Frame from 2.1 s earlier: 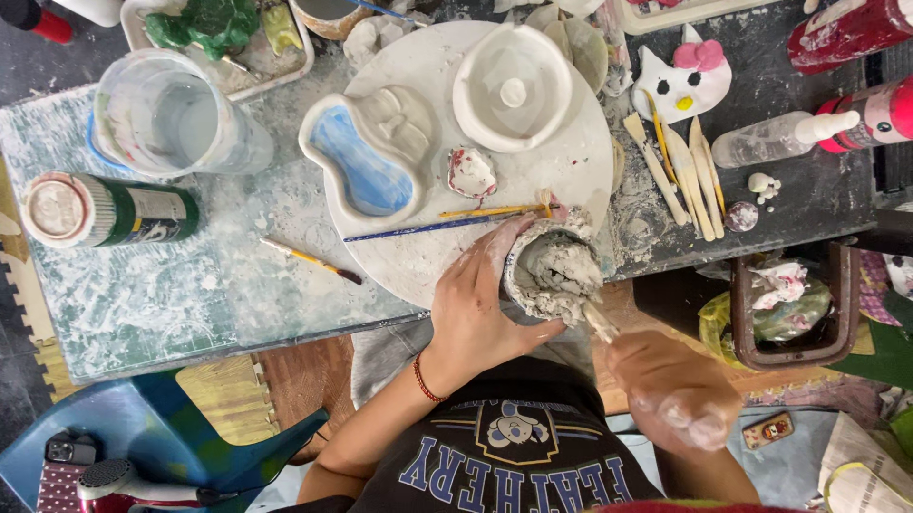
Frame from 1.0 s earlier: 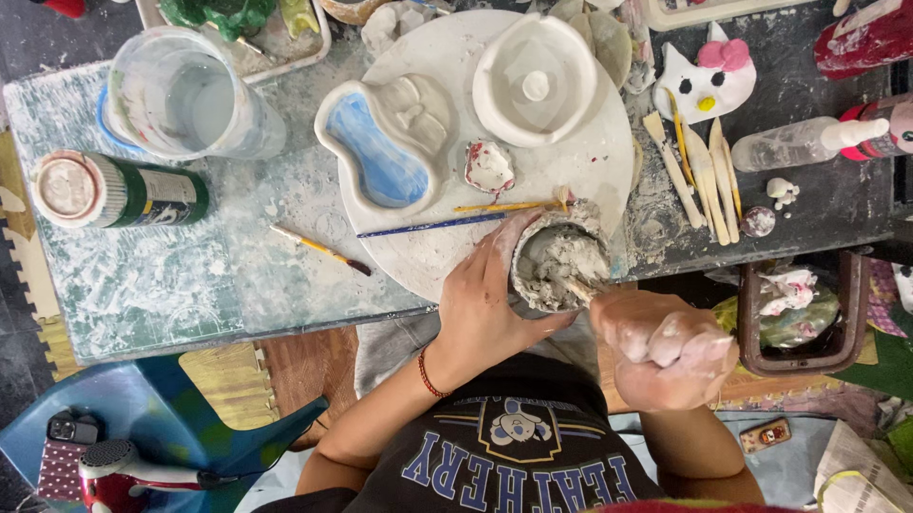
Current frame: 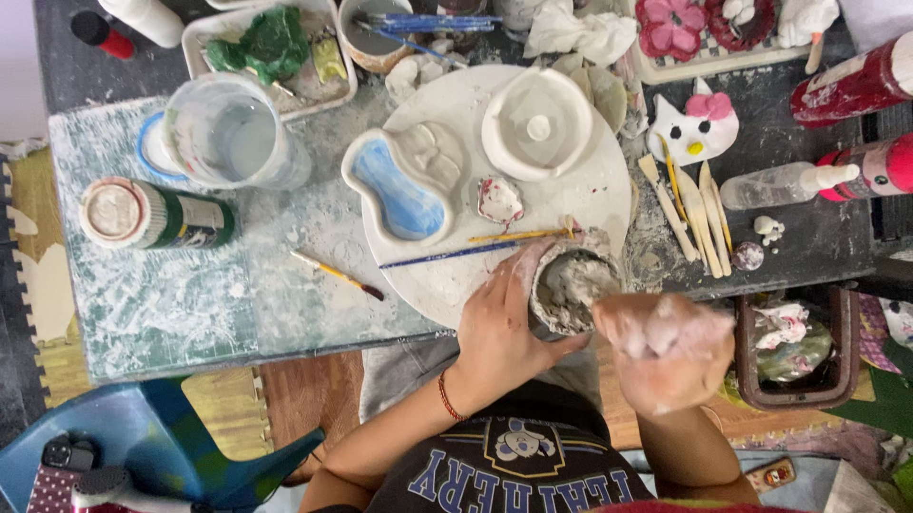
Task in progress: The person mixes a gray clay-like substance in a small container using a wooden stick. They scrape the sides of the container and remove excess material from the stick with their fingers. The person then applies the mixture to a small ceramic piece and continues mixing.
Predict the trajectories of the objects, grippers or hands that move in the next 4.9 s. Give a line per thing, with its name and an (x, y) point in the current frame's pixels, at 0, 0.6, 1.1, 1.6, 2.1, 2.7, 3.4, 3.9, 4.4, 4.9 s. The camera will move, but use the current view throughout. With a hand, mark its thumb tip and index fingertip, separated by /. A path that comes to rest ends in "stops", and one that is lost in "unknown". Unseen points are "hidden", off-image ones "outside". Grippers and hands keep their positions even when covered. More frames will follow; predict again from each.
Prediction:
small round clay-smeared container: (575, 291) (572, 286) (586, 299) (571, 289) (566, 286) (571, 308) (563, 300) (565, 296) (546, 289) (543, 288)
clay-coated wooden mixing stick: (599, 306) (599, 297) (624, 309) (612, 305) (635, 334) (633, 284) (601, 324) (621, 318) (672, 326) (620, 331)
left hand: (583, 338)/(539, 241) (583, 339)/(541, 242) (591, 338)/(551, 248) (583, 331)/(541, 243) (584, 324)/(535, 238) (570, 347)/(555, 259) (575, 341)/(542, 248) (575, 336)/(539, 247) (559, 333)/(522, 243) (558, 328)/(520, 237)
right hand: (714, 360)/(666, 374) (655, 367)/(668, 369) (650, 351)/(666, 324) (622, 331)/(623, 308) (672, 380)/(672, 366) (679, 295)/(675, 314) (642, 329)/(634, 321) (659, 322)/(654, 316) (702, 329)/(703, 327) (644, 344)/(648, 341)

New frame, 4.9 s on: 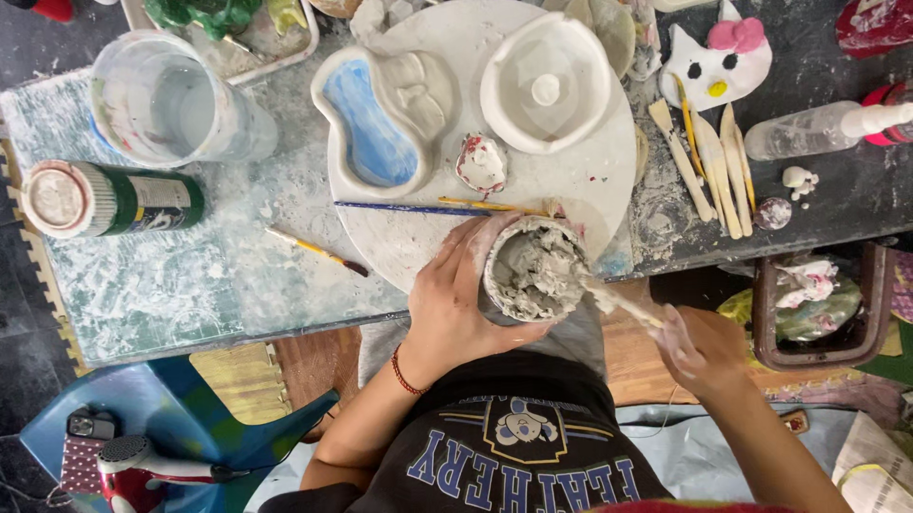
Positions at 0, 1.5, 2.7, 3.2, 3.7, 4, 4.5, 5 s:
small round clay-smeared container: (534, 271) (534, 272) (532, 269) (536, 275) (568, 286) (565, 285) (545, 292) (529, 284)
clay-coated wooden mixing stick: (628, 306) (617, 328) (576, 301) (697, 325) (626, 280) (630, 266) (612, 288) (625, 310)
left hand: (551, 314)/(506, 215) (553, 316)/(509, 220) (554, 316)/(506, 217) (555, 319)/(509, 220) (561, 327)/(550, 230) (555, 333)/(551, 233) (546, 331)/(529, 234) (545, 326)/(505, 229)
right hand: (655, 320)/(658, 319) (622, 333)/(636, 325) (587, 312)/(587, 316) (659, 345)/(669, 336) (691, 336)/(686, 310) (671, 298)/(659, 280) (631, 281)/(625, 311) (656, 294)/(632, 297)

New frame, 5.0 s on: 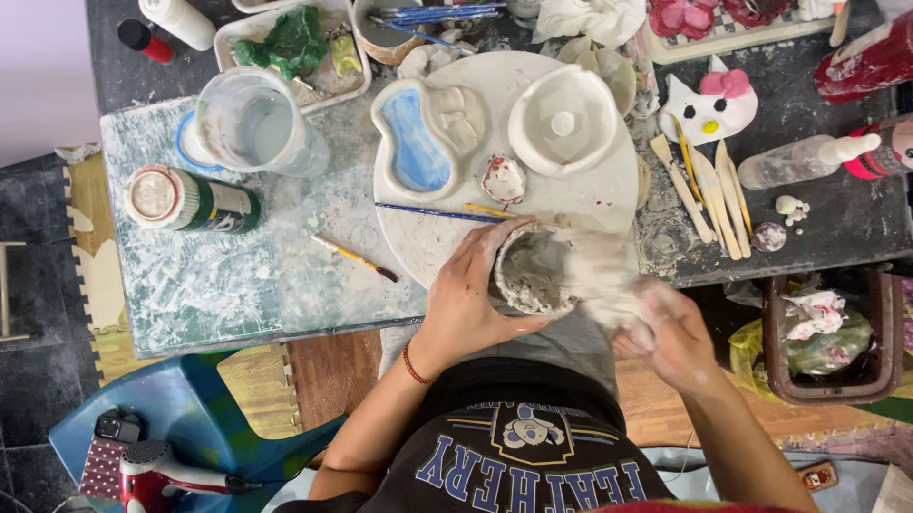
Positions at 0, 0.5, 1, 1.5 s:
small round clay-smeared container: (538, 269) (691, 305) (706, 244) (712, 239)
clay-coated wooden mixing stick: (628, 313) (809, 347) (783, 332) (751, 317)
left hand: (553, 314)/(519, 221) (682, 355)/(683, 255) (704, 288)/(676, 195) (710, 324)/(697, 236)
right hand: (656, 298)/(633, 302) (831, 357)/(792, 358) (804, 348)/(772, 361) (766, 339)/(739, 335)

